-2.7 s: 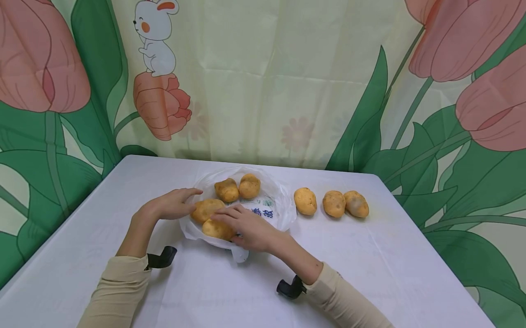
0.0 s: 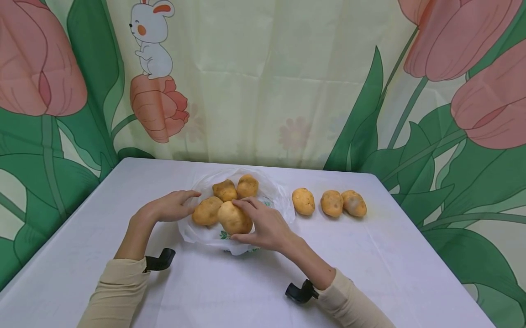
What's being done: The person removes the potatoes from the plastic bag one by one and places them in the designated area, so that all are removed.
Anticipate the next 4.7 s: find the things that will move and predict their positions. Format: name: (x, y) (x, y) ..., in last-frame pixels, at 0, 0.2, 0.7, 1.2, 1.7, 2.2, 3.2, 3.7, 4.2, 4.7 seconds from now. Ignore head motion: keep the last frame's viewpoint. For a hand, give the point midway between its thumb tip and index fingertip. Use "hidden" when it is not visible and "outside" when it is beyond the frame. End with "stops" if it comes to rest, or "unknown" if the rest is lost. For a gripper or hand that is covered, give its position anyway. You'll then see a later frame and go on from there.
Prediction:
large yellow potato: (234, 218) (240, 216) (253, 212) (268, 210) (283, 210) (297, 209) (306, 221) (306, 227) (306, 228) (304, 230)
right hand: (234, 221) (240, 219) (254, 214) (270, 213) (284, 211) (299, 210) (309, 220) (309, 224) (309, 226) (306, 216)

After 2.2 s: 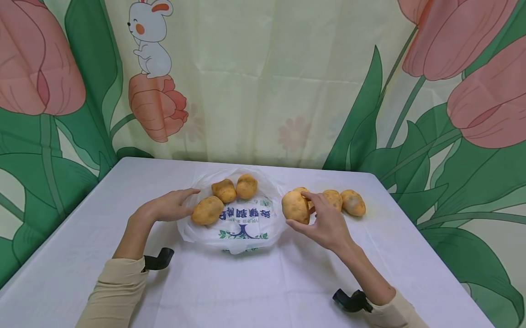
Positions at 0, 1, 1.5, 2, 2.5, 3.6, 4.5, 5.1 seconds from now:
large yellow potato: (296, 209) (305, 221) (305, 226) (305, 227) stops
right hand: (298, 209) (308, 219) (308, 223) (308, 225) (305, 216) (263, 200) (232, 204) (219, 202)

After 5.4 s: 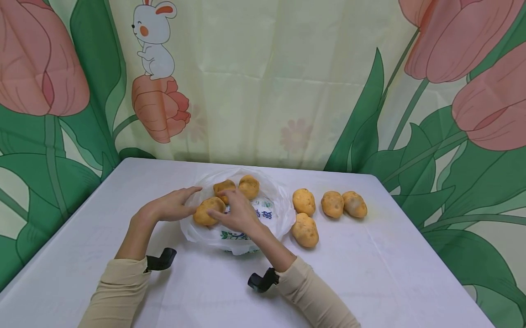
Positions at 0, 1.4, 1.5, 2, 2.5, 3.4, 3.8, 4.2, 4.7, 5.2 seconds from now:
large brownish potato: (209, 211) (206, 210) (207, 210) (209, 211) (219, 209) (235, 209) (246, 208) (260, 208) (275, 208) (288, 210)
right hand: (215, 204) (205, 209) (205, 209) (209, 209) (220, 209) (235, 209) (246, 210) (259, 210) (274, 211) (288, 212)

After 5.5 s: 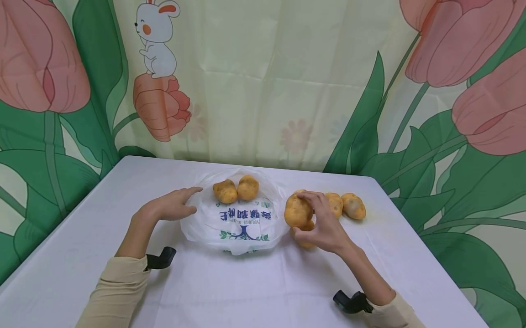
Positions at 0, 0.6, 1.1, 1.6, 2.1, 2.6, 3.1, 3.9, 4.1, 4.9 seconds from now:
large brownish potato: (298, 210) (316, 213) (328, 216) (332, 224) (331, 230) stops
right hand: (299, 214) (318, 216) (331, 218) (334, 227) (333, 232) (332, 231) (321, 217) (293, 206) (286, 205) (263, 200)

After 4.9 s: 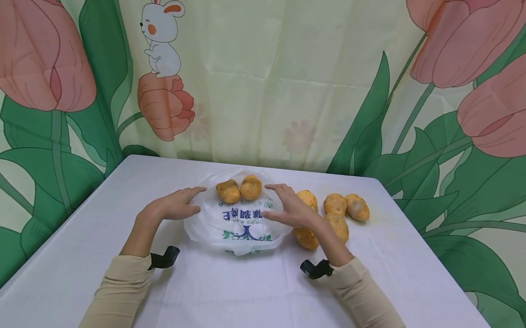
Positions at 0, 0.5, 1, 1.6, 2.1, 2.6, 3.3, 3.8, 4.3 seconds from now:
right hand: (266, 200) (256, 196) (250, 191) (248, 184) (250, 184) (248, 185) (250, 185) (255, 185) (259, 188)

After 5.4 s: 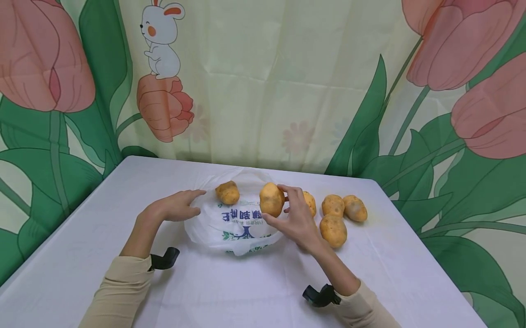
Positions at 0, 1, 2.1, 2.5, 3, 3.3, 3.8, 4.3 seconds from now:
small yellow potato: (272, 200) (305, 201) (346, 203) (356, 206) (363, 214) (364, 222) (360, 229) (357, 232)
right hand: (273, 201) (307, 201) (350, 204) (361, 207) (367, 215) (367, 223) (363, 231) (359, 234)

